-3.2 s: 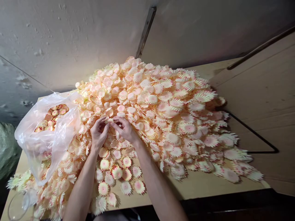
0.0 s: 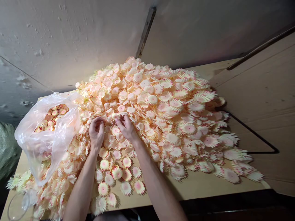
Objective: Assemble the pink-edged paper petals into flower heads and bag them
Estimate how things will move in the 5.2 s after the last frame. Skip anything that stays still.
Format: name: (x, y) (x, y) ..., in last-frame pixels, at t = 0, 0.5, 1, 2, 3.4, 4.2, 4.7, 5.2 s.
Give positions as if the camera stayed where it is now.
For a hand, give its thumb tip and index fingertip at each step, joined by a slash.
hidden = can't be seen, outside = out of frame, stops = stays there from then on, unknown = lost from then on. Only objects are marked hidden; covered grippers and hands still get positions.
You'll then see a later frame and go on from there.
pink-edged paper petal stack: (104, 120) (104, 120) (106, 120) (108, 120) (105, 122) (105, 123) (110, 124) (110, 124)
left hand: (103, 123)/(101, 118) (103, 123)/(102, 118) (104, 122)/(103, 118) (107, 124)/(105, 118) (104, 126)/(102, 126) (104, 127)/(101, 126) (107, 127)/(106, 127) (107, 126)/(105, 125)
right hand: (116, 119)/(117, 119) (115, 121)/(115, 120) (114, 121)/(114, 121) (111, 125)/(111, 126) (113, 123)/(113, 123) (118, 126)/(114, 126) (117, 128)/(112, 125) (115, 127)/(112, 123)

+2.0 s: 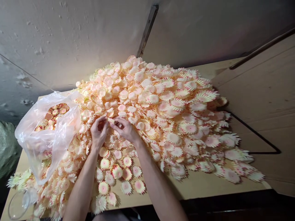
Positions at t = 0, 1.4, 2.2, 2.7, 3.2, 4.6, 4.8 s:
left hand: (108, 123)/(106, 118) (105, 125)/(102, 125) (105, 126)/(101, 125) (108, 127)/(106, 126) stops
right hand: (112, 125)/(112, 125) (113, 123)/(113, 122) (118, 125)/(114, 125) (118, 127)/(113, 124) (116, 126)/(113, 122) stops

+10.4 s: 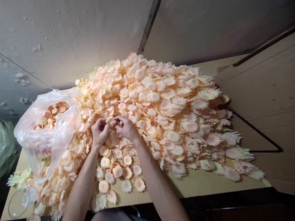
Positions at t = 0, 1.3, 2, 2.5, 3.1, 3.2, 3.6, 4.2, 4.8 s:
left hand: (109, 124)/(107, 123) (109, 124)/(108, 123) (110, 122)/(109, 122) (113, 123)/(110, 123) (110, 122)/(106, 131) (110, 122)/(105, 132) (113, 124)/(110, 130) (110, 122)/(106, 132) (113, 123)/(111, 125)
right hand: (116, 125)/(112, 122) (116, 125)/(112, 123) (114, 121)/(114, 121) (113, 124)/(112, 123) (112, 126)/(110, 123) (111, 127)/(109, 123) (119, 116)/(119, 118) (111, 128)/(109, 124) (120, 115)/(118, 115)

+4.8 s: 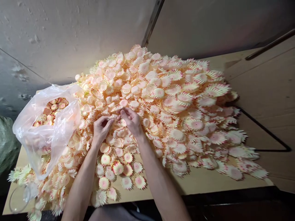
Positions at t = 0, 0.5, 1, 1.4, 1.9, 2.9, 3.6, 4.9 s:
left hand: (114, 120)/(112, 122) (113, 119)/(109, 128) (113, 119)/(112, 122) (108, 116)/(106, 115) (111, 118)/(111, 118) (113, 124)/(114, 120) (108, 120)/(111, 119) unknown
right hand: (121, 112)/(120, 112) (113, 124)/(112, 122) (116, 118)/(116, 119) (114, 121)/(115, 120) (119, 117)/(116, 115) (126, 145)/(123, 142) (132, 152)/(126, 148) (65, 121)/(59, 121)

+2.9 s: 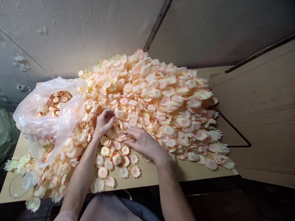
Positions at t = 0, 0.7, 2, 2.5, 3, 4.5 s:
pink-edged paper petal stack: (135, 171) (135, 171) (135, 171) (135, 171) (135, 171) (132, 146)
left hand: (114, 119)/(115, 115) (110, 115)/(113, 114) unknown
right hand: (125, 138)/(123, 135) (131, 143)/(125, 140) (72, 111)/(66, 110) (65, 111)/(59, 110) (91, 140)/(92, 141) (133, 147)/(127, 143)

